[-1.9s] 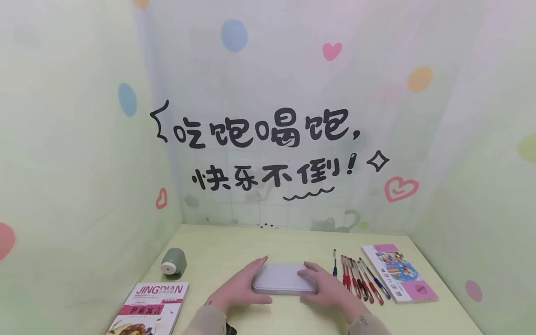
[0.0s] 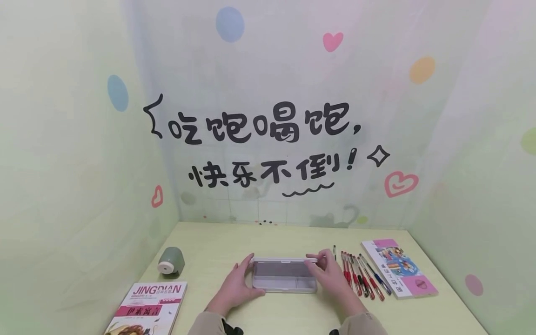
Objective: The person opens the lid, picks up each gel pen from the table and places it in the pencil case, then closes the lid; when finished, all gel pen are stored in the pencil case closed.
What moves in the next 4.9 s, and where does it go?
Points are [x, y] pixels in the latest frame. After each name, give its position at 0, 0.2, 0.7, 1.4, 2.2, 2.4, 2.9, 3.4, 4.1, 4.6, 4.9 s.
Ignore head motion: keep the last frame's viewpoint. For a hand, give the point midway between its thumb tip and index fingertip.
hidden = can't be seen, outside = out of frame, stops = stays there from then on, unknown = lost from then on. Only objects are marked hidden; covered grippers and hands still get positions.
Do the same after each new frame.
pale lavender pencil case: [284, 275] [284, 273] [284, 268] stops
red gel pen: [354, 274] [354, 274] [354, 274] [354, 274] [354, 274] [354, 274] [353, 268] [351, 270] [338, 257] [294, 265] [283, 270]
right hand: [311, 263] [313, 259] [313, 250] [311, 250] [363, 272] [363, 280] [361, 288] [359, 290] [347, 270] [308, 273] [296, 275]

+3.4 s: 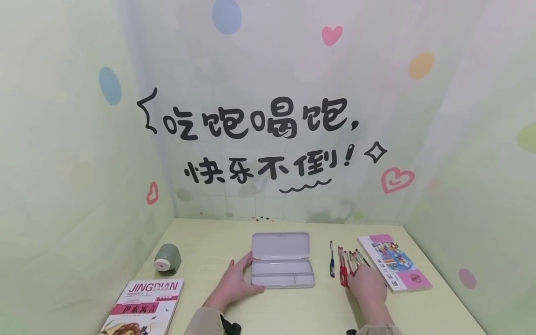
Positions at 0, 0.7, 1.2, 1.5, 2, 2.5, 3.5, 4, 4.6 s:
red gel pen: [348, 265] [335, 253] [292, 261] [280, 266] [279, 272] [283, 270] stops
right hand: [355, 285] [344, 265] [305, 268] [294, 271] [292, 274] [315, 263] [354, 274] [353, 278] [349, 283]

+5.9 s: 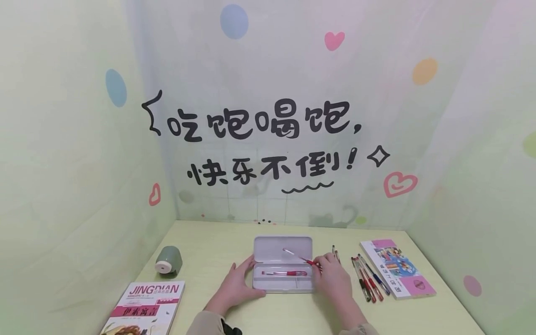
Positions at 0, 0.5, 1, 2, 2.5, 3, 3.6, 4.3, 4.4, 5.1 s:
red gel pen: [302, 259] [283, 266] [280, 270] stops
black gel pen: [361, 279] [361, 279] [361, 279] [361, 279] [361, 279] [361, 279] [357, 267] [355, 272] [353, 271] [341, 261]
right hand: [316, 268] [298, 270] [293, 274] [315, 261] [349, 263] [360, 277] [360, 285] [362, 287] [362, 289] [349, 270]

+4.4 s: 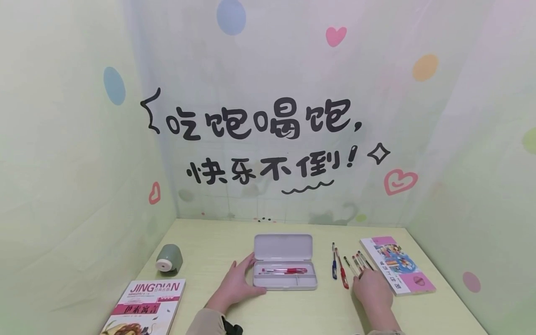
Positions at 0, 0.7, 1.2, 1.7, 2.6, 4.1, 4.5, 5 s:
black gel pen: [353, 270] [341, 260] [309, 259] [284, 261] [278, 266] stops
right hand: [361, 287] [349, 268] [318, 265] [293, 266] [284, 270] [344, 263] [359, 269] [367, 277]

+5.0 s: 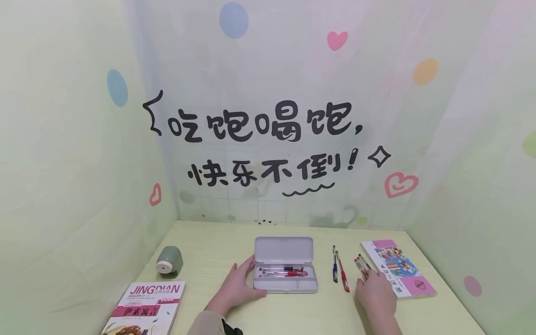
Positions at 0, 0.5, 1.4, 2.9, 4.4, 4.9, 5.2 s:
black gel pen: [362, 269] [362, 270] [356, 268] [283, 263] [281, 268] stops
right hand: [368, 280] [369, 284] [363, 278] [296, 270] [291, 271] [320, 261] [342, 263]

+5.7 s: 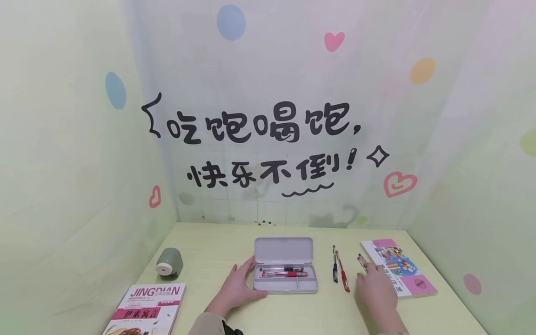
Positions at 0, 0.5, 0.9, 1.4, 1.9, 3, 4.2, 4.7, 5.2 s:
red gel pen: [371, 277] [371, 277] [366, 270] [366, 271] [364, 272] [297, 263] [281, 269] [285, 269] [285, 269]
right hand: [365, 271] [372, 278] [372, 283] [373, 285] [371, 285] [305, 269] [288, 274] [313, 264] [351, 263]

